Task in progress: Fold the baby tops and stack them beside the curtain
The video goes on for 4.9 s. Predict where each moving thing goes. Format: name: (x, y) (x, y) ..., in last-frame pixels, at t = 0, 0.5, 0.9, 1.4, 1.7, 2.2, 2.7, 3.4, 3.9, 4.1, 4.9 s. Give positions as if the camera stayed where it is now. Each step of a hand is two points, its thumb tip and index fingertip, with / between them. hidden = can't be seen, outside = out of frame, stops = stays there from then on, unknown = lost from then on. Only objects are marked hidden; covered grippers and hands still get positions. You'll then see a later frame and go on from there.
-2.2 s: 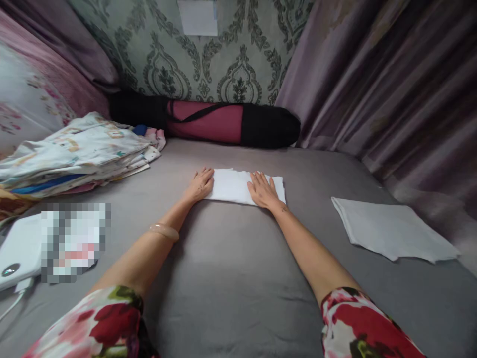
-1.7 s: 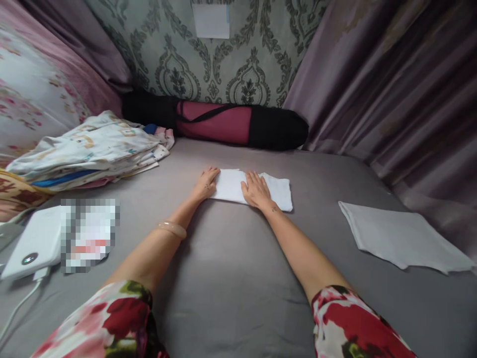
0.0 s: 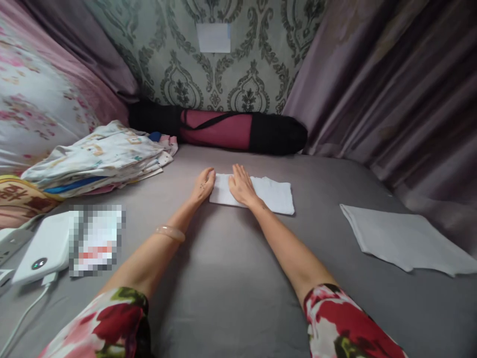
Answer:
folded white baby top: (252, 193) (252, 193) (252, 193) (252, 193) (252, 193) (252, 193) (252, 193) (264, 200) (256, 228) stops
left hand: (214, 171)/(216, 168) (250, 191)/(250, 182) (244, 188)/(243, 178) (241, 184)/(239, 175) (254, 188)/(255, 180) (243, 183)/(239, 175) (233, 179)/(231, 178) (227, 195)/(227, 190) (218, 242)/(222, 242) (247, 223)/(249, 214) (251, 223)/(248, 208)
right hand: (231, 177)/(234, 166) (254, 191)/(254, 180) (265, 191)/(266, 182) (271, 189)/(275, 179) (255, 190)/(254, 179) (265, 187)/(266, 180) (277, 187)/(274, 186) (303, 210)/(295, 206) (305, 251)/(290, 248) (269, 228)/(261, 213) (251, 220)/(254, 206)

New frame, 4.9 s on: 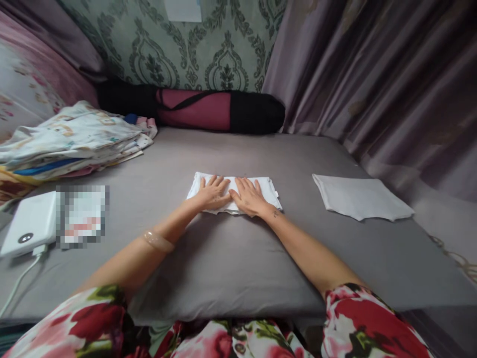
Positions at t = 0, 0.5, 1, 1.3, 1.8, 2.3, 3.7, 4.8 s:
left hand: (232, 194)/(230, 182) (230, 192)/(225, 179) (222, 190)/(216, 177) (216, 190)/(210, 177) (261, 187)/(263, 188) (267, 191)/(268, 184) (200, 173)/(196, 178) (224, 190)/(227, 182)
right hand: (231, 190)/(235, 179) (237, 192)/(239, 180) (247, 192)/(253, 179) (254, 191)/(258, 179) (272, 179)/(267, 176) (269, 177)/(264, 178) (209, 196)/(206, 183) (231, 189)/(229, 175)

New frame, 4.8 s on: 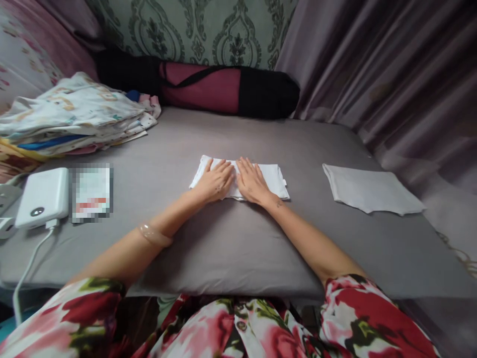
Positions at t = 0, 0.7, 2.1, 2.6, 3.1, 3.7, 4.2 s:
folded white baby top: (240, 179) (240, 179) (244, 182) (292, 180) (414, 192) (401, 191) (394, 191)
left hand: (232, 175)/(235, 168) (228, 178)/(223, 164) (212, 171)/(202, 171) (249, 153)/(250, 149) (341, 167)/(340, 162) (347, 180)/(343, 175) (342, 183)/(346, 176)
right hand: (239, 174)/(237, 160) (244, 178)/(247, 166) (274, 180)/(276, 186) (311, 179)/(307, 179) unknown

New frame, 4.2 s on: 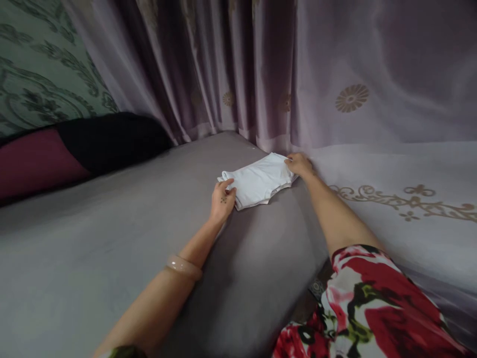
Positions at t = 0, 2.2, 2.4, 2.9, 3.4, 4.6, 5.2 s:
folded white baby top: (259, 181) (228, 204) stops
left hand: (234, 189)/(235, 180) (111, 242)/(110, 228) (102, 244)/(109, 231) outside unknown

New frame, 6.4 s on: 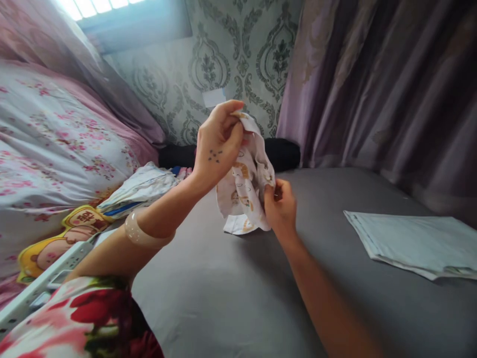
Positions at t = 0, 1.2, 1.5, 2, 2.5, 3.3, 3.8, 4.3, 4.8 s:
lion-print long-sleeved baby top: (246, 179) (270, 224) (271, 224) (262, 222) (243, 196) (242, 157) (253, 168) (242, 190) (242, 197)
left hand: (244, 124)/(244, 109) (246, 197)/(241, 207) (249, 211)/(247, 207) (232, 200)/(231, 201) (202, 156)/(203, 157) (198, 136)/(197, 137) unknown
right hand: (269, 185)/(270, 183) (293, 202)/(294, 204) (294, 203)/(290, 201) (281, 203)/(277, 198) (271, 161)/(274, 160) (276, 136)/(282, 144) (279, 134)/(285, 137) (287, 166)/(293, 169) (289, 174)/(295, 178)

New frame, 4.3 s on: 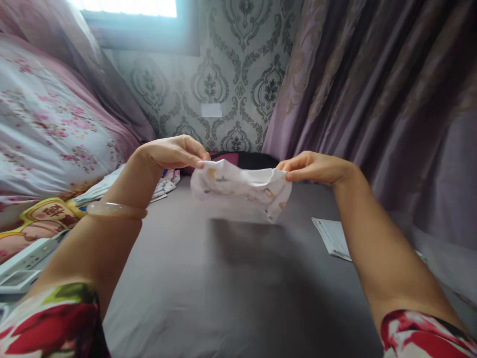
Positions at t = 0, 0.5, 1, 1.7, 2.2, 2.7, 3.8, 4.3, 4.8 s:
lion-print long-sleeved baby top: (240, 190) (241, 195) (246, 195) (243, 177) (241, 191) (235, 220) (236, 237) (235, 236) (234, 233)
left hand: (212, 160)/(205, 158) (209, 161)/(204, 159) (218, 158)/(212, 156) (216, 145)/(217, 146) (204, 153)/(205, 149) (183, 159)/(181, 156) (214, 197)/(213, 199) (222, 196)/(220, 197) (232, 196)/(232, 196)
right hand: (277, 174)/(279, 177) (279, 179)/(281, 184) (276, 167)/(280, 173) (269, 151)/(271, 155) (276, 158)/(276, 157) (284, 173)/(277, 174) (251, 200)/(251, 202) (245, 198)/(245, 198) (279, 211)/(280, 216)

